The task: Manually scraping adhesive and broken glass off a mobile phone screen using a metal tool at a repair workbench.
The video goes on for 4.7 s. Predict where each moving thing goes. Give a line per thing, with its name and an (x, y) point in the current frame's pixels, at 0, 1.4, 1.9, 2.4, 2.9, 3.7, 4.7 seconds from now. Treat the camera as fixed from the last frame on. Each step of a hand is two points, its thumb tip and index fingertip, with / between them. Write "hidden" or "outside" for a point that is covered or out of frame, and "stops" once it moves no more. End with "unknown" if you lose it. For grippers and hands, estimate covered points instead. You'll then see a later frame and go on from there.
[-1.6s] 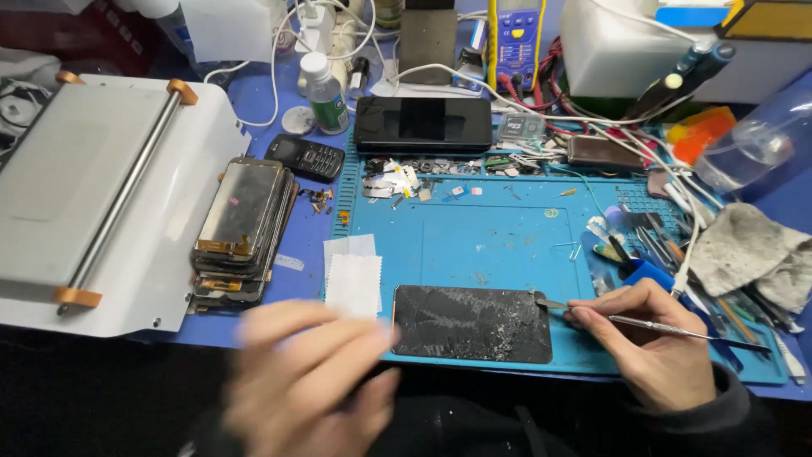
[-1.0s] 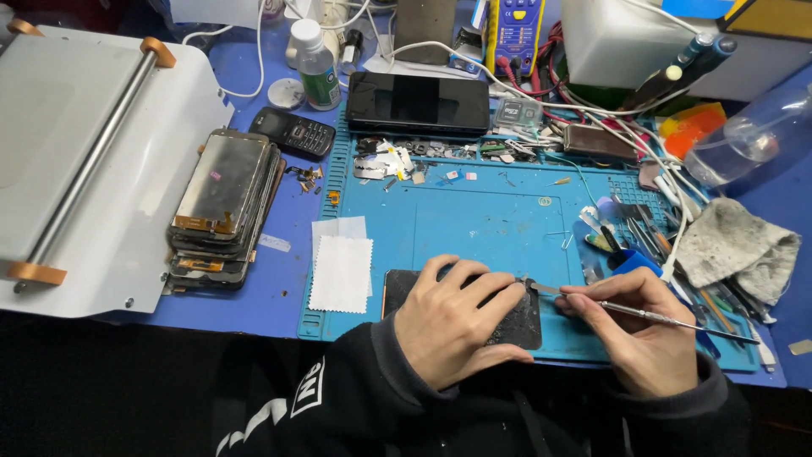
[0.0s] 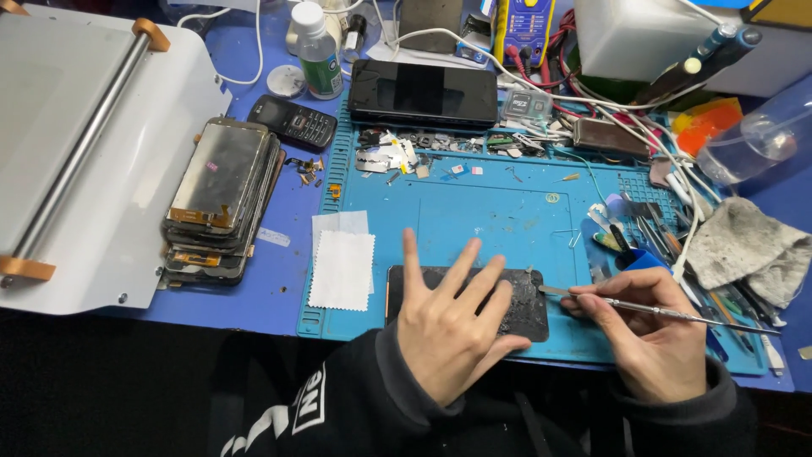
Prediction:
thin metal scraper tool: (657, 311) (662, 311) (669, 314) (655, 322) (645, 329) (643, 339) (642, 342)
left hand: (533, 354)/(517, 295) (509, 350)/(506, 294) (510, 351)/(511, 294) (510, 349)/(507, 293) (509, 348)/(508, 290) (506, 357)/(505, 297) (506, 355)/(504, 298)
right hand: (591, 300)/(606, 287) (598, 305)/(613, 304) (601, 304)/(621, 303) (599, 306)/(625, 310) (587, 313)/(616, 319) (584, 320)/(612, 327) (587, 325)/(613, 329)

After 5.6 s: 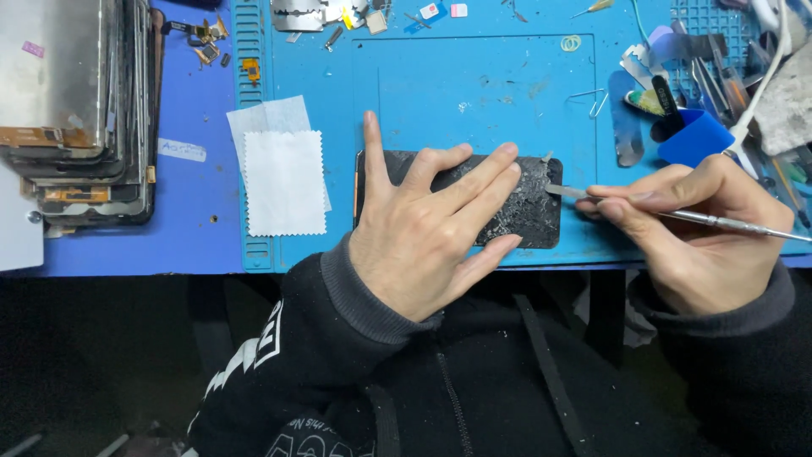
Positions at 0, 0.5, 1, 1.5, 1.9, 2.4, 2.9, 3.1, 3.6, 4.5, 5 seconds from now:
thin metal scraper tool: (694, 217) (717, 218) (706, 209) (716, 210) (716, 207) (710, 204) (706, 212) (706, 212) (700, 220) (705, 220) (690, 223)
right hand: (616, 195)/(653, 206) (622, 193)/(659, 210) (616, 199)/(644, 206) (622, 197)/(648, 204) (621, 193)/(645, 200) (614, 190)/(642, 199) (616, 192)/(646, 202) (612, 193)/(643, 210) (609, 202)/(637, 215) (611, 199)/(643, 213) (603, 206)/(642, 226)

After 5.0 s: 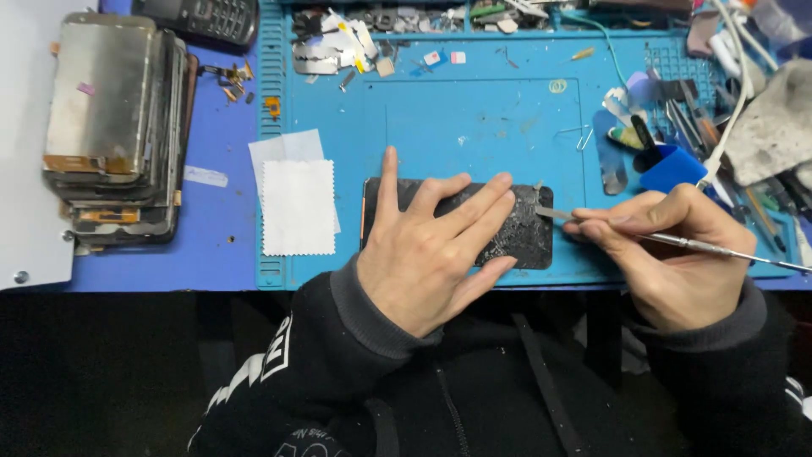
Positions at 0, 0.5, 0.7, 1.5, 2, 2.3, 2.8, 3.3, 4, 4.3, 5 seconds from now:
thin metal scraper tool: (678, 240) (677, 247) (662, 252) (664, 257) (659, 248) (661, 249) (667, 248) (672, 229) (670, 232) (674, 231) (677, 231)
right hand: (597, 224)/(634, 243) (601, 226)/(634, 237) (593, 227)/(626, 237) (594, 233)/(626, 237) (591, 226)/(626, 232) (591, 231)/(627, 235) (598, 232)/(632, 234) (619, 209)/(645, 191) (601, 216)/(634, 221) (601, 218)/(639, 217) (591, 225)/(618, 226)

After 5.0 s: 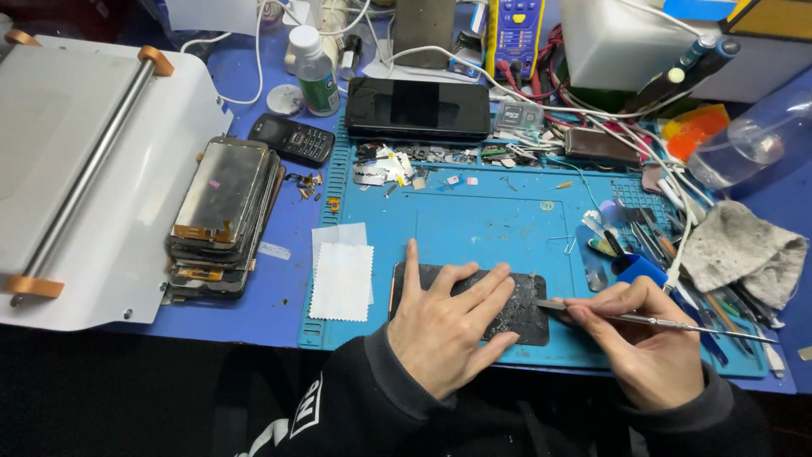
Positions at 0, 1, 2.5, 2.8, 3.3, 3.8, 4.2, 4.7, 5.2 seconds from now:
thin metal scraper tool: (655, 321) (656, 315) (660, 321) (656, 321) (646, 324) (644, 325) (641, 327) stops

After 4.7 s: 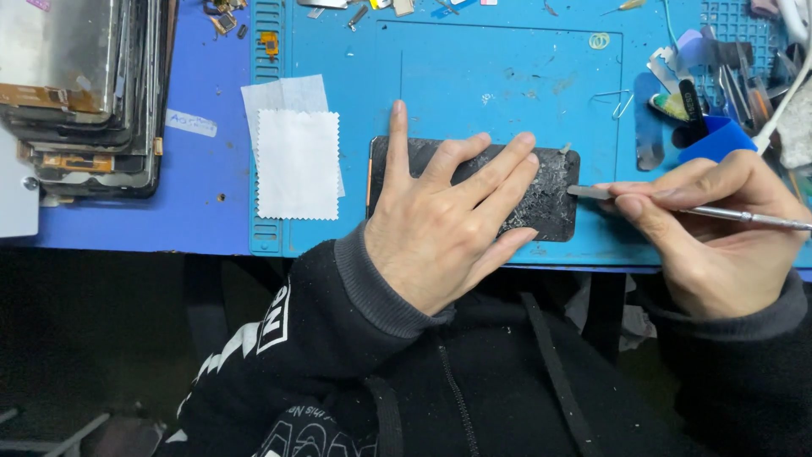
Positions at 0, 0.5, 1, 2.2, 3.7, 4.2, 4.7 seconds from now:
thin metal scraper tool: (721, 213) (713, 215) (716, 214) (727, 209) (707, 253) (697, 249) (700, 257)
right hand: (632, 188)/(678, 201) (628, 192)/(679, 205) (632, 188)/(681, 197) (625, 183)/(669, 206) (604, 208)/(640, 219) (601, 204)/(638, 210) (599, 207)/(636, 219)

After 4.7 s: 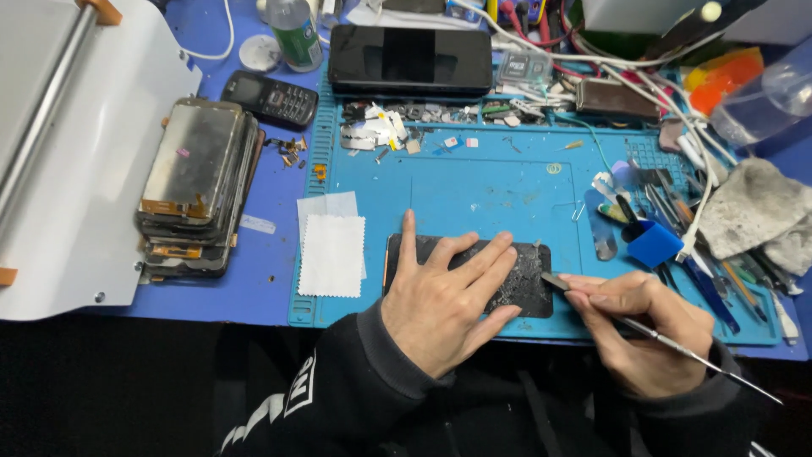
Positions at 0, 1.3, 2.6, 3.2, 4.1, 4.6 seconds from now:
thin metal scraper tool: (656, 335) (634, 327) stops

